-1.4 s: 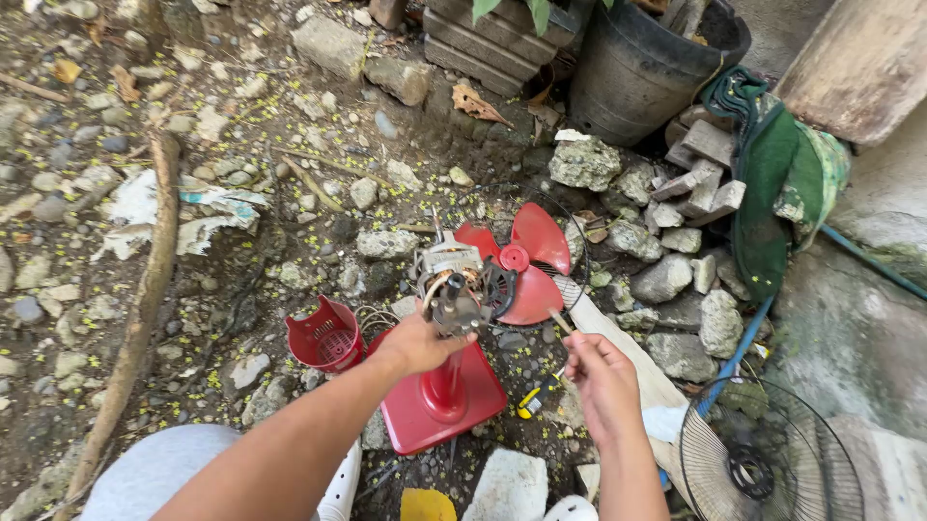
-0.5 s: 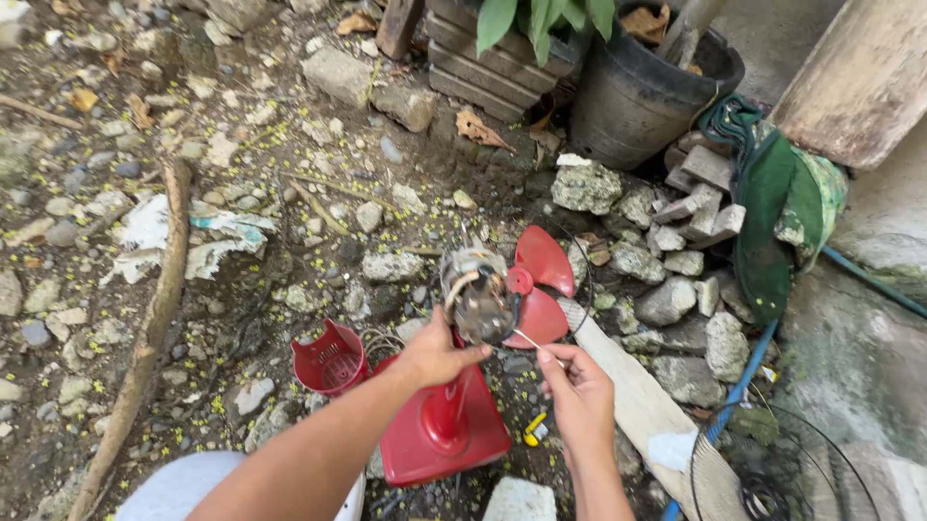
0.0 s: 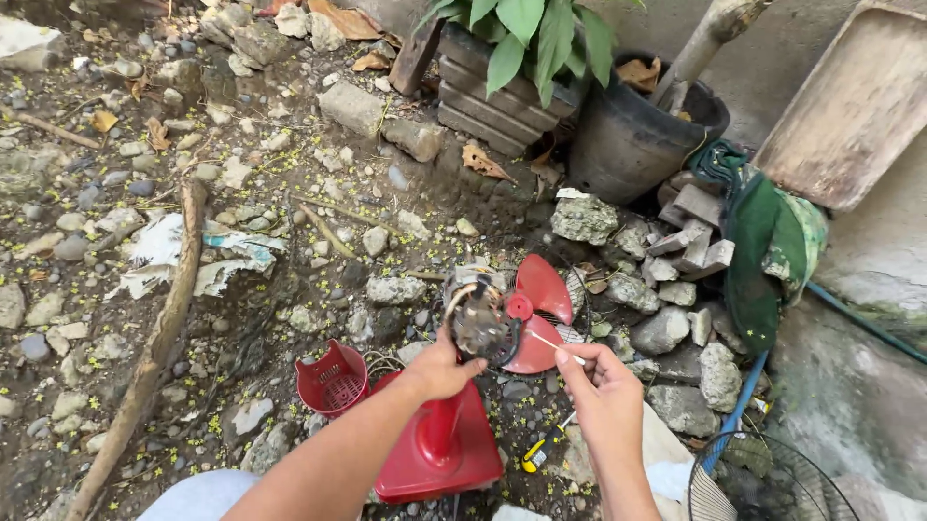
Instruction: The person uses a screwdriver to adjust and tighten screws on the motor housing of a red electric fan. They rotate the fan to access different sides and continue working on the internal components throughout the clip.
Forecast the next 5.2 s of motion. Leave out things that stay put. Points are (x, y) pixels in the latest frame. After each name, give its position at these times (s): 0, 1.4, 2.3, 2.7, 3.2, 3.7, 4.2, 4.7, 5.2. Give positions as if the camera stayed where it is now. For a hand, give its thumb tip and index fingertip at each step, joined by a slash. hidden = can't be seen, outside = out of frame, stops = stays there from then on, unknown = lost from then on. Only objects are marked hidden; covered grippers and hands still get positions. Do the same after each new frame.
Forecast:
red fan stand with exposed motor: (475, 337) (463, 345) (465, 347) (466, 347) (459, 346) (458, 347) (452, 344) (455, 343) (460, 344)
cotton swab: (552, 344) (530, 341) (529, 340) (531, 343) (529, 337) (519, 341) (513, 341) (520, 346) (523, 353)
left hand: (481, 366)/(444, 322) (478, 368)/(471, 344) (477, 374)/(474, 356) stops
right hand: (562, 356)/(561, 353) (547, 354)/(543, 351) (539, 349)/(541, 340) (542, 350)/(539, 345) (538, 347)/(535, 342) (533, 351)/(527, 351) (517, 357)/(513, 352) (524, 357)/(518, 352) (528, 364)/(522, 361)

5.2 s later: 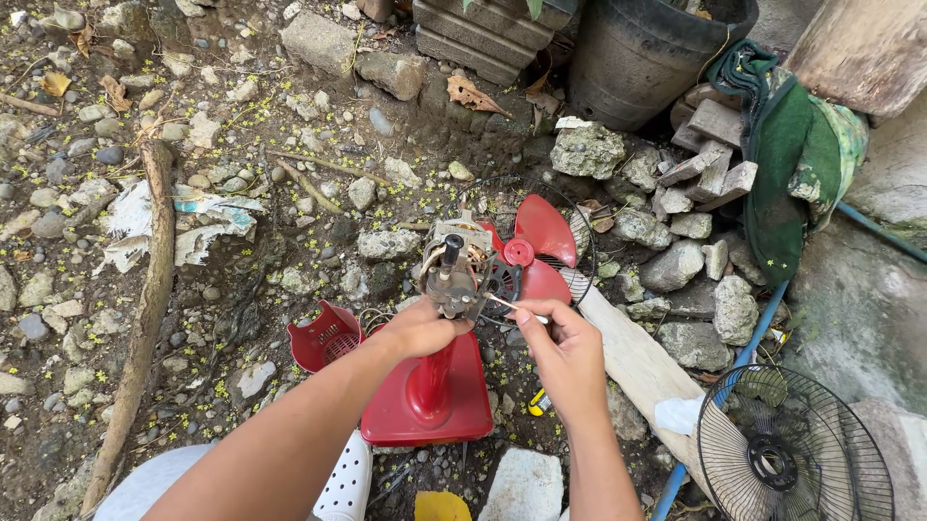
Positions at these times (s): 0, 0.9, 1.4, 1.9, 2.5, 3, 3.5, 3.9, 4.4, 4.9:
cotton swab: (514, 307) (517, 302) (526, 297) (490, 319) (481, 327) (477, 328) (489, 340) (474, 361) (466, 368) (475, 363)
left hand: (468, 327)/(472, 306) (468, 325)/(469, 308) (469, 326)/(467, 307) (468, 322)/(468, 306) (463, 325)/(467, 313) (465, 323)/(465, 314) (466, 323)/(463, 308) (467, 313)/(441, 334) (459, 348)/(452, 351) (456, 345)/(449, 348)
right hand: (520, 319)/(513, 316) (522, 317)/(517, 310) (529, 308)/(524, 305) (492, 341)/(482, 340) (485, 332)/(471, 330) (481, 336)/(466, 335) (488, 354)/(480, 355) (479, 371)/(474, 373) (464, 371)/(462, 373) (487, 368)/(477, 385)

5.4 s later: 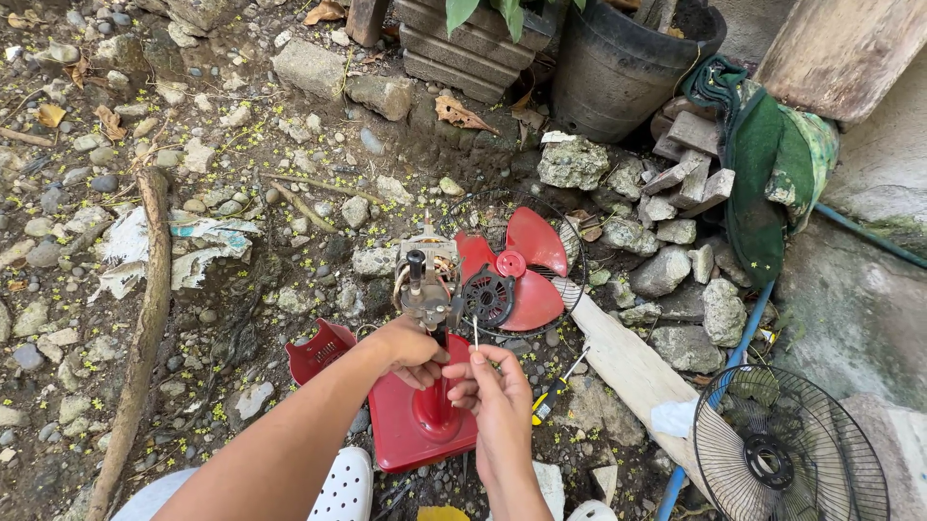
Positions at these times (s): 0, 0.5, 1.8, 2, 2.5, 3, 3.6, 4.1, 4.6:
cotton swab: (477, 340) (467, 337) (450, 350) (452, 357) (448, 349) (452, 358) (522, 348) (528, 359) (486, 362)
left hand: (448, 356)/(440, 361) (454, 352)/(441, 360) (451, 361)/(438, 367) (451, 359)/(440, 359) (449, 360)/(437, 365) (450, 359)/(439, 367) (455, 337)/(419, 334) (451, 337)/(431, 333) (446, 357)/(438, 318)
right hand: (483, 358)/(473, 354) (470, 352)/(461, 354) (448, 357)/(436, 360) (451, 360)/(440, 362) (449, 359)/(437, 361) (451, 358)/(440, 361) (524, 358)/(522, 354) (534, 368)/(542, 395) (490, 376)/(501, 384)

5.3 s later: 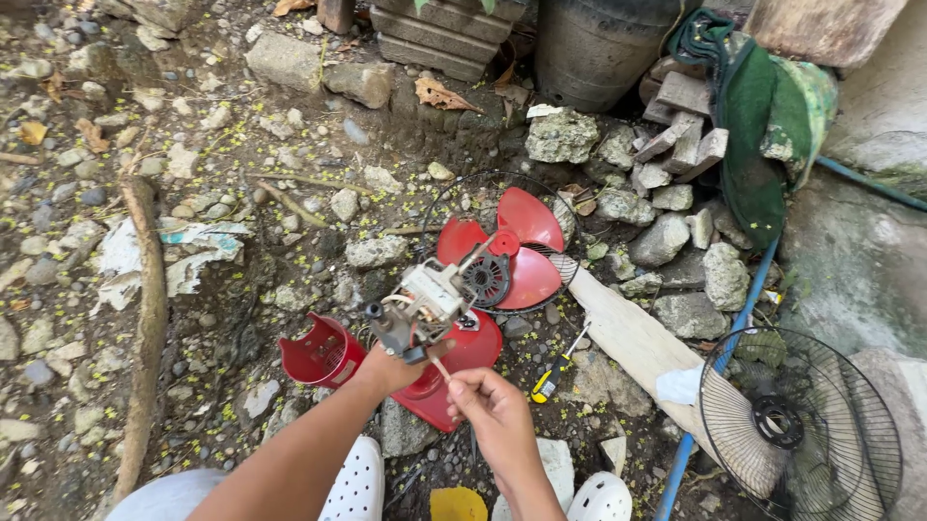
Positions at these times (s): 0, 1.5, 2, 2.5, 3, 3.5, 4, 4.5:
cotton swab: (442, 369) (454, 363) (449, 366) (448, 359) (447, 363) (455, 365) (457, 364) (455, 356)
left hand: (434, 354)/(453, 343) (370, 387)/(363, 321) (391, 392)/(364, 317) (400, 388)/(376, 325) (402, 390)/(361, 343) (396, 397)/(386, 344) (402, 391)/(380, 347) (403, 392)/(395, 350)
right hand: (455, 386)/(447, 385) (468, 369)/(459, 359) (464, 373)/(459, 368) (470, 367)/(460, 355) (465, 371)/(457, 364) (462, 373)/(460, 365) (475, 365)/(469, 357) (467, 357)/(463, 350)

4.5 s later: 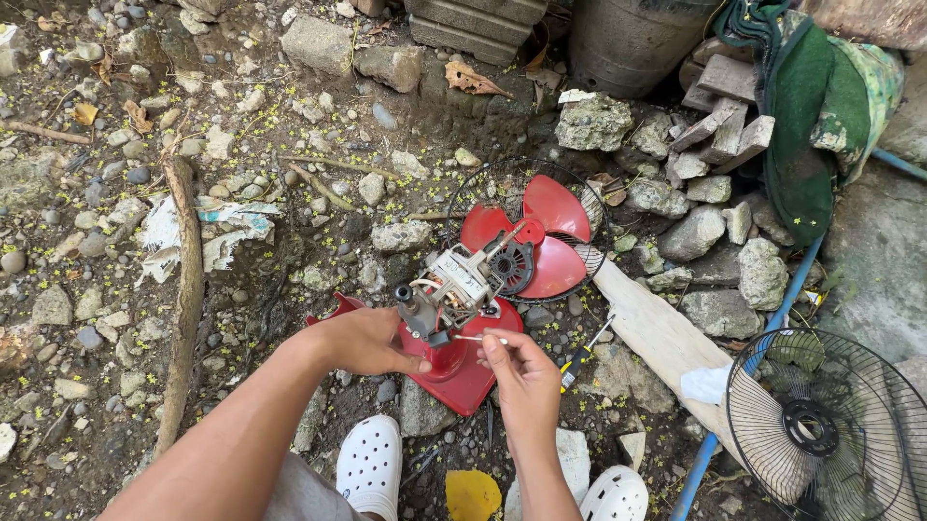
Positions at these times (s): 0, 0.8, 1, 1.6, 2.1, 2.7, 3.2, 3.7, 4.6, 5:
red fan stand with exposed motor: (445, 305) (443, 304) (443, 304) (443, 304) (443, 304) (445, 302) (439, 301) (436, 299) (471, 316) (450, 311)
cotton swab: (478, 339) (487, 368) (472, 410) (493, 366) (471, 343) (473, 339) (466, 340) hidden hidden (496, 365)
left hand: (425, 372)/(418, 329) (385, 416)/(373, 416) (424, 410)/(434, 381) (416, 374)/(403, 375) (386, 356)/(377, 307) (389, 354)/(380, 314) (389, 351)/(374, 317) (389, 353)/(370, 315) (416, 375)/(402, 337) (423, 373)/(387, 296)
right hand: (490, 340)/(486, 333) (503, 347)/(490, 345) (475, 383)/(464, 386) (513, 355)/(500, 354) (490, 359)/(486, 346) (491, 353)/(484, 343) (480, 352)/(473, 342) (461, 388)/(468, 385) (422, 475)/(425, 480) (512, 375)/(504, 370)

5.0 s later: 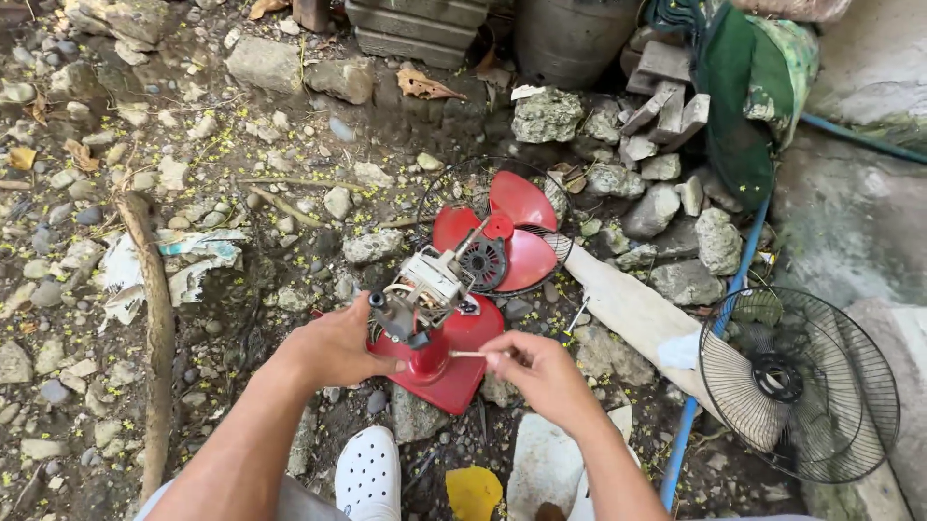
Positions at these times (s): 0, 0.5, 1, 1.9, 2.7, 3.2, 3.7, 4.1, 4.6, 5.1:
cotton swab: (474, 355) (468, 317) (468, 321) (463, 334) (454, 335) (445, 341) stops
left hand: (403, 372)/(359, 304) (401, 371)/(353, 310) (397, 370)/(360, 327) (397, 368)/(369, 330) (401, 363)/(365, 326) (404, 361)/(358, 308) (406, 357)/(360, 306) (403, 360)/(361, 313) (407, 359)/(358, 317) (403, 361)/(359, 323)
right hand: (490, 361)/(482, 358) (475, 323)/(469, 316) (477, 326)/(471, 319) (477, 336)/(473, 329) (464, 348)/(461, 343) (456, 349)/(454, 341) (453, 354)/(453, 345) (453, 353)/(453, 345) (452, 357)/(451, 349) (449, 360)/(448, 353)

